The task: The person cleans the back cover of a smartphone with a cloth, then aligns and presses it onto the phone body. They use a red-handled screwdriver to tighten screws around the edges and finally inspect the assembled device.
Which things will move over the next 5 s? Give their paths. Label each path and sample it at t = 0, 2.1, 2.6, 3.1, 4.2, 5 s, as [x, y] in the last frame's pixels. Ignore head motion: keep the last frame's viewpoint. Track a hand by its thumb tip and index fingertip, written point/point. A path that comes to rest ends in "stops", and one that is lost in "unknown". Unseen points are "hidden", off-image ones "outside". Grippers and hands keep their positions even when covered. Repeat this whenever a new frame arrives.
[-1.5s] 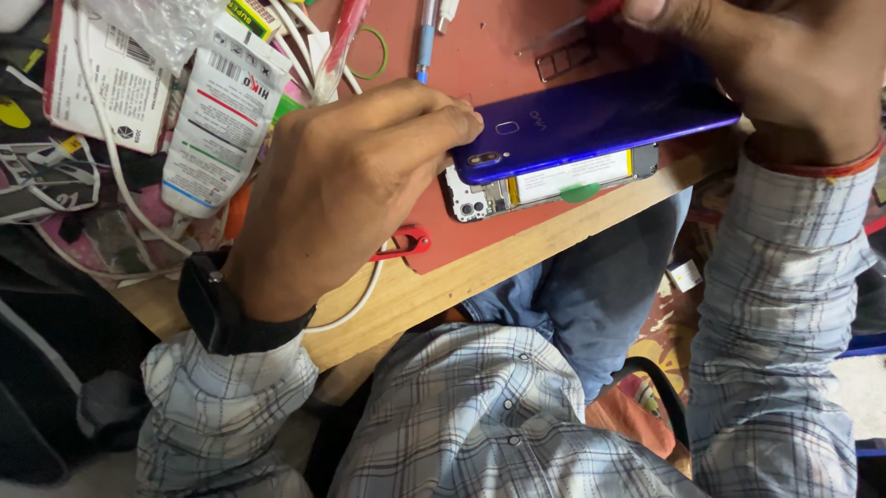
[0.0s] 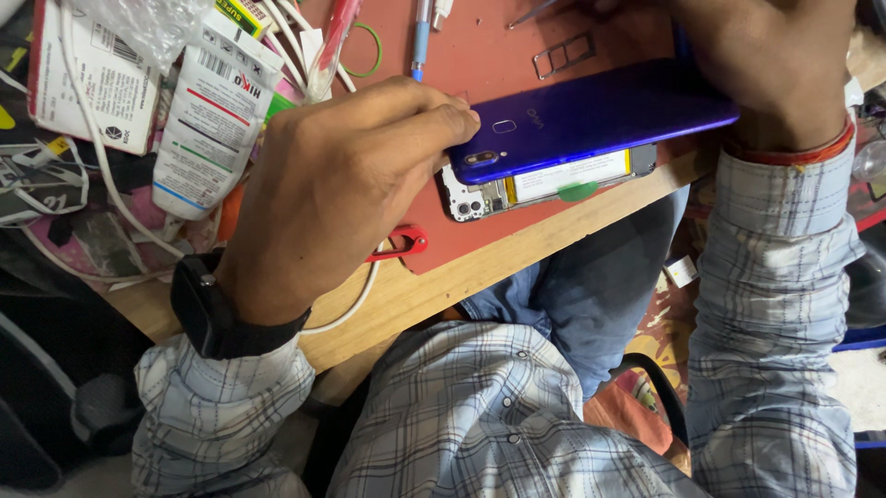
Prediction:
blue phone back cover: [592, 120] [587, 131] [592, 125] [583, 127] [571, 135] [579, 132]
red screwdriver with white cap: [551, 6] hidden hidden hidden [565, 224] [706, 321]
left hand: [451, 139]/[466, 114] [443, 144]/[458, 126] [446, 143]/[456, 128] [434, 145]/[452, 130] [421, 153]/[434, 143] [427, 146]/[440, 141]

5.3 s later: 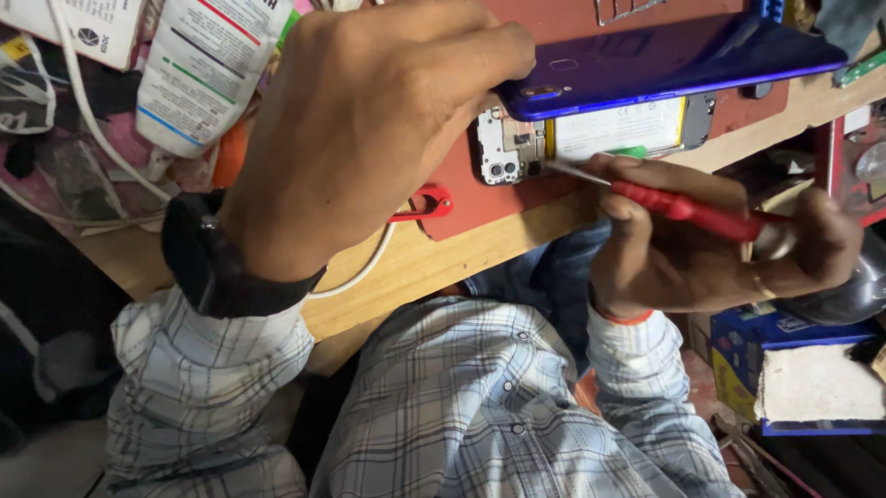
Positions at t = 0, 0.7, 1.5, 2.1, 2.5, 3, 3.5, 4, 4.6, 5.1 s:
blue phone back cover: [667, 65] [662, 63] [662, 68] [666, 76] [661, 85] [655, 79] [663, 82] [662, 80] [668, 80] [674, 80]
red screwdriver with white cap: [678, 208] [652, 196] [664, 192] [641, 183] [621, 171] [623, 162] [638, 166] [639, 175] [630, 172] [638, 176]
right hand: [615, 181]/[757, 195] [607, 166]/[736, 197] [615, 159]/[709, 167] [630, 173]/[698, 136] [621, 158]/[734, 184] [614, 182]/[694, 188] [616, 181]/[710, 178] [618, 180]/[716, 186] [623, 178]/[727, 189] [629, 182]/[734, 193]

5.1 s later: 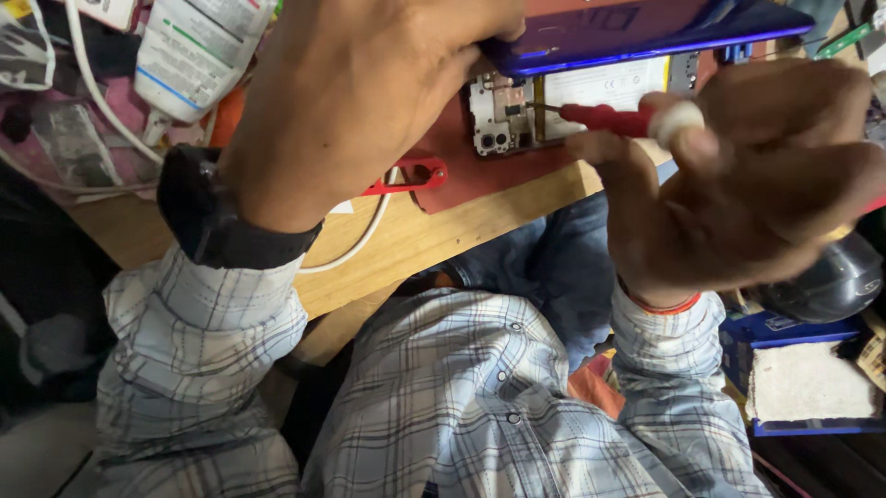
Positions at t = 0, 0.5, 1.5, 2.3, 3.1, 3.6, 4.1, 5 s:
blue phone back cover: [647, 32] [648, 33] [650, 33] [650, 29] [653, 17] outside outside outside
red screwdriver with white cap: [615, 120] [614, 119] [617, 130] hidden hidden outside [619, 135] [604, 122]
left hand: [460, 47]/[487, 28] [460, 49]/[489, 25] [469, 37]/[490, 27] [482, 42]/[495, 21] [487, 43]/[496, 8] [498, 53]/outside [498, 35]/outside [451, 28]/outside
right hand: [608, 133]/[701, 123] [620, 104]/[721, 111] [602, 125]/[710, 127] unknown

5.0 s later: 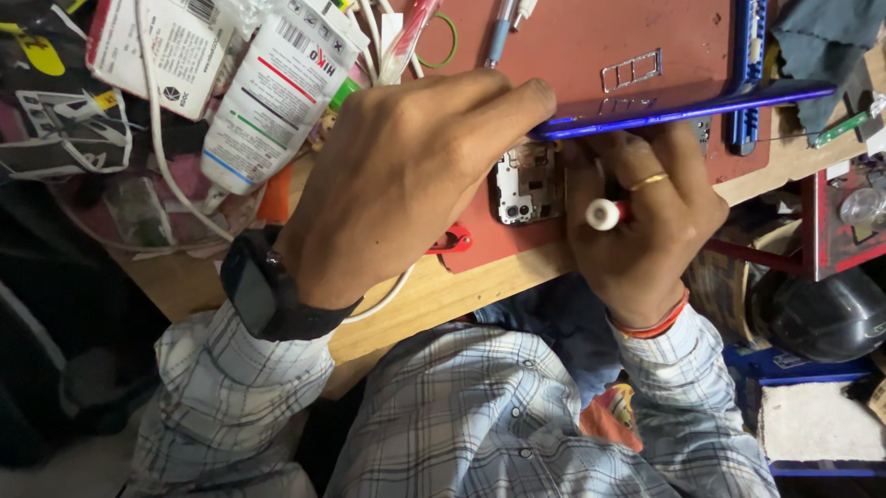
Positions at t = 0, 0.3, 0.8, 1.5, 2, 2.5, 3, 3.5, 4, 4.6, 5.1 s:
red screwdriver with white cap: [620, 210] [722, 268] [717, 277] [620, 232] [620, 229] [617, 225] [618, 227] [643, 218] [661, 166] [647, 153] [662, 165]
left hand: [485, 139]/[535, 98] [486, 138]/[537, 98] [492, 132]/[540, 91] [500, 134]/[539, 97] [505, 135]/[540, 94] [508, 131]/[546, 92] [491, 134]/[541, 94] [504, 134]/[544, 93] [499, 132]/[531, 109] [503, 124]/[531, 107] [497, 131]/[525, 115]
right hand: [598, 161]/[600, 141] [761, 306]/[744, 224] [769, 359]/[734, 249] [571, 216]/[614, 210] [575, 214]/[616, 209] [572, 208]/[616, 209] [572, 215]/[616, 211] [597, 203]/[639, 192] [606, 158]/[747, 116] [649, 156]/[720, 132] [652, 156]/[716, 175]

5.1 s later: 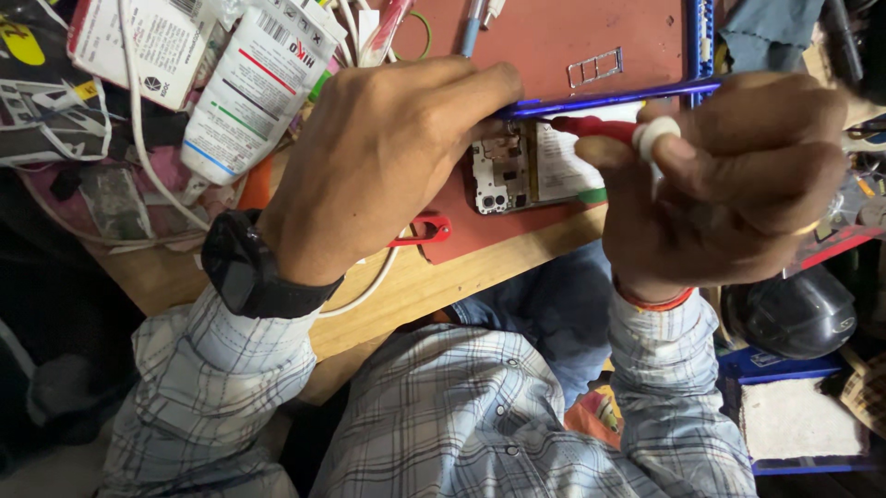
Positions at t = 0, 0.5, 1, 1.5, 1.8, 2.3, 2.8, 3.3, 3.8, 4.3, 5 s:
blue phone back cover: [630, 94] [630, 95] [626, 98] [635, 108] [631, 126] [620, 138] [598, 142] [612, 138] [592, 151] stops
red screwdriver with white cap: [606, 130] [607, 134] [600, 130] [716, 36] outside [749, 24] stops
left hand: [464, 116]/[490, 99] [470, 112]/[498, 92] [476, 115]/[500, 94] [488, 129]/[510, 104] [490, 133]/[516, 113] [493, 147]/[511, 124] [487, 153]/[507, 130] [492, 149]/[512, 119] [488, 176]/[519, 137] [485, 206]/[527, 140] [508, 230]/[565, 107]
right hand: [606, 135]/[661, 147] [601, 144]/[694, 143] [607, 140]/[667, 145] unknown

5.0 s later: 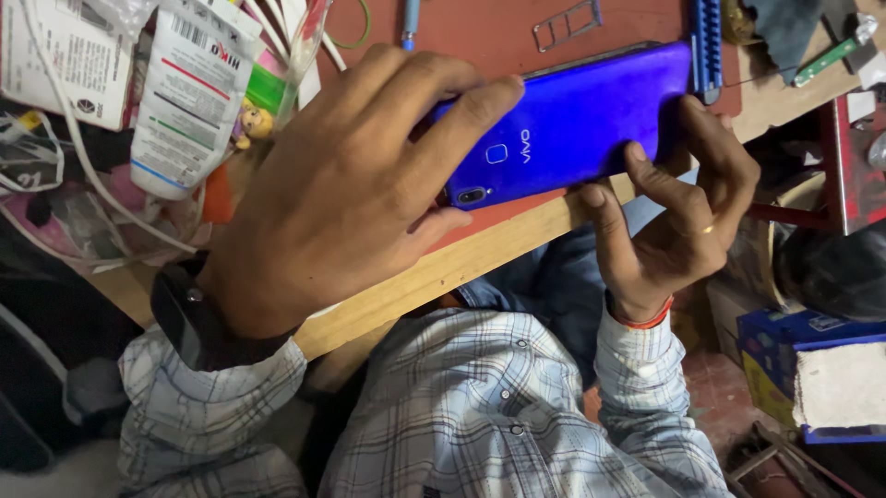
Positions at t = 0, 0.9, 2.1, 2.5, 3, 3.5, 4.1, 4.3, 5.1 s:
blue phone back cover: [561, 127] [545, 122] [594, 178] [593, 187] [602, 175] [584, 132] [554, 107] [553, 115] [564, 125]
left hand: [472, 220]/[506, 82] [460, 208]/[482, 73] [503, 209]/[543, 149] [482, 232]/[509, 179] [451, 216]/[470, 168] [444, 172]/[460, 84] [491, 193]/[515, 85] [503, 202]/[526, 109] [500, 213]/[520, 126]
right hand: [586, 176]/[631, 158] [576, 179]/[622, 156] [653, 178]/[729, 145] [678, 186]/[723, 173] [679, 177]/[716, 167] [664, 155]/[727, 121] [651, 129]/[691, 108] [646, 126]/[671, 110] [703, 177]/[645, 120]

